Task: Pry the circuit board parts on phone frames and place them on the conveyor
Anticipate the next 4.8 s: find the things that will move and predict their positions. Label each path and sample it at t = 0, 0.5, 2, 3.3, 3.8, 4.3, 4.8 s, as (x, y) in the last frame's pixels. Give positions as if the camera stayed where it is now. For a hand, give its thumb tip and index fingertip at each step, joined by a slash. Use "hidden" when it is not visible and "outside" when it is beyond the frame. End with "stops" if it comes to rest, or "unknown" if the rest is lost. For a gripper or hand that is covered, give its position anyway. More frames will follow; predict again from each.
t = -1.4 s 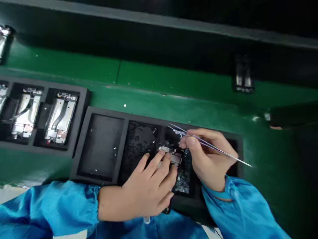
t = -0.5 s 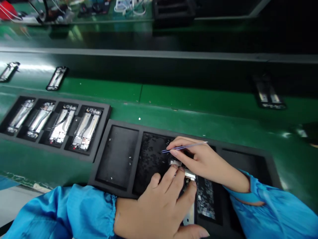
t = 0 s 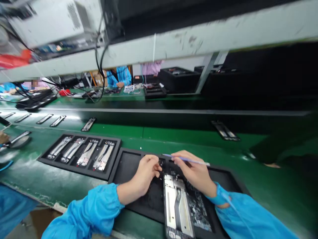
blue tweezers: (186, 159) (189, 162) (179, 158) (180, 156) (179, 156) (190, 159) (187, 161)
left hand: (161, 159)/(163, 163) (162, 157)/(164, 159) (170, 172)/(166, 174) (168, 173)/(167, 171) (169, 174)/(167, 171) (168, 175)/(167, 171) (172, 174)/(166, 170)
right hand: (174, 158)/(170, 160) (177, 160)/(175, 158) (172, 159)/(171, 165) (173, 159)/(174, 164) (171, 159)/(173, 163) (182, 159)/(182, 158) (181, 164)/(183, 162)

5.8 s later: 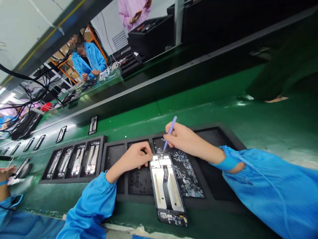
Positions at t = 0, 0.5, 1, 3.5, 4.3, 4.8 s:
blue tweezers: (170, 134) (170, 134) (172, 124) (185, 133) (148, 135) (150, 138)
phone frame with circuit board: (167, 189) (168, 190) (153, 107) stops
phone frame with circuit board: (93, 125) (93, 125) (93, 125) (118, 126) (152, 165) (149, 163)
left hand: (154, 158)/(151, 158) (168, 160)/(162, 158) (162, 180)/(141, 154) (124, 134)/(109, 123) (169, 190)/(168, 170) (166, 184)/(170, 172)
right hand: (165, 138)/(167, 135) (164, 139)/(167, 134) (166, 120)/(164, 124) (176, 134)/(180, 144) (144, 140)/(145, 145) (144, 143)/(144, 149)

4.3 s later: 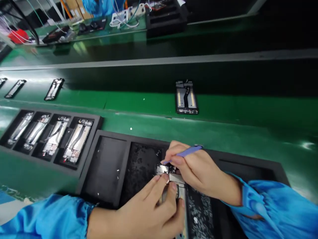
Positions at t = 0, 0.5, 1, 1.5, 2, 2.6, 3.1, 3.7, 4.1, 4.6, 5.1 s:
blue tweezers: (183, 153) (187, 161) (198, 167) (183, 144) (168, 156) (184, 148) (193, 157) (193, 159) (200, 155) (207, 142) (206, 142)
phone frame with circuit board: (172, 202) (169, 194) (169, 195) (170, 193) (169, 192) (168, 193) (179, 209) (184, 202) (185, 202) (187, 206) (188, 208)
left hand: (176, 227)/(182, 201) (174, 217)/(184, 203) (172, 213)/(184, 202) (172, 212)/(185, 201) (174, 213)/(186, 201) (173, 217)/(180, 208) (154, 165)/(157, 163) (162, 168)/(161, 162) (164, 170)/(162, 162) (162, 168)/(161, 162) (160, 166)/(161, 164)
right hand: (173, 158)/(169, 166) (172, 164)/(164, 168) (170, 168)/(162, 166) (165, 146)/(159, 147) (157, 159)/(151, 157) (170, 154)/(165, 155) (177, 161)/(169, 163) (179, 164)/(173, 167) (183, 160)/(179, 164) (190, 147)/(185, 152) (191, 145)/(190, 156)

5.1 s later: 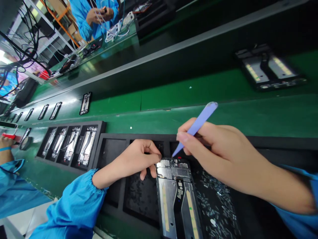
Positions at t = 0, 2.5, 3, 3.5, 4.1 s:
blue tweezers: (195, 128) hidden hidden hidden (223, 238)
phone frame with circuit board: (178, 201) (156, 174) (148, 126) (145, 107) (145, 107)
phone frame with circuit board: (85, 103) (85, 103) (85, 103) (103, 99) (179, 212)
left hand: (158, 162)/(159, 159) (165, 159)/(138, 122) unknown

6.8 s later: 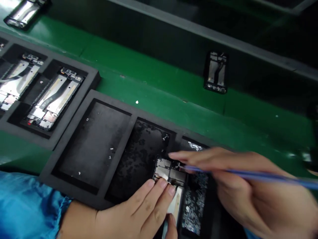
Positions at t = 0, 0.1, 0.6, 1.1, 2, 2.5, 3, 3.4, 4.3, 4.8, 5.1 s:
blue tweezers: (248, 175) (233, 154) (215, 162) (231, 159) (189, 151) (188, 154) (185, 152) (237, 151) (212, 155) (226, 135) (220, 134)
phone frame with circuit board: (168, 198) (168, 197) (169, 194) (168, 196) (172, 197) (172, 198) (171, 198) (170, 199) (178, 198) (179, 195) (180, 195)
left hand: (160, 227)/(173, 208) (160, 225)/(173, 207) (161, 225)/(175, 208) (160, 223)/(174, 206) (160, 235)/(173, 222) (159, 236)/(174, 224) (159, 226)/(175, 216) (161, 214)/(183, 205) (165, 193)/(168, 165) (164, 190)/(170, 162) (165, 189)/(172, 164)
right hand: (203, 165)/(191, 167) (187, 160)/(180, 162) (177, 161)/(170, 161) (181, 159)/(172, 153) (167, 153)/(161, 154) (165, 155)/(159, 158) (163, 155)/(158, 156) (200, 151)/(187, 156) (206, 160)/(180, 158) (213, 135)/(197, 146) (208, 133)/(197, 147)

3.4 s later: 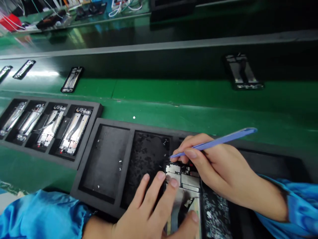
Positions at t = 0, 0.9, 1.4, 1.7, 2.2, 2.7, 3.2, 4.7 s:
blue tweezers: (214, 143) (203, 151) (209, 130) (204, 130) (202, 141) (207, 139) (205, 136) (252, 228)
phone frame with circuit board: (183, 202) (189, 199) (190, 196) (191, 196) (192, 204) (189, 206) (189, 208) (185, 71)
phone frame with circuit board: (72, 79) (72, 79) (72, 79) (72, 79) (72, 79) (72, 79) (72, 79) (95, 83)
left hand: (179, 220)/(194, 206) (173, 195)/(171, 167) (172, 193)/(173, 165) (172, 191)/(174, 166) (176, 201)/(186, 177) (170, 198)/(186, 177) (170, 197)/(185, 177) (127, 76)/(111, 59)
right hand: (184, 149)/(178, 156) (192, 156)/(177, 159) (193, 133)/(189, 145) (190, 133)/(190, 147) (193, 144)/(188, 135) (199, 141)/(194, 132) (199, 140)/(192, 132) (235, 207)/(225, 203)

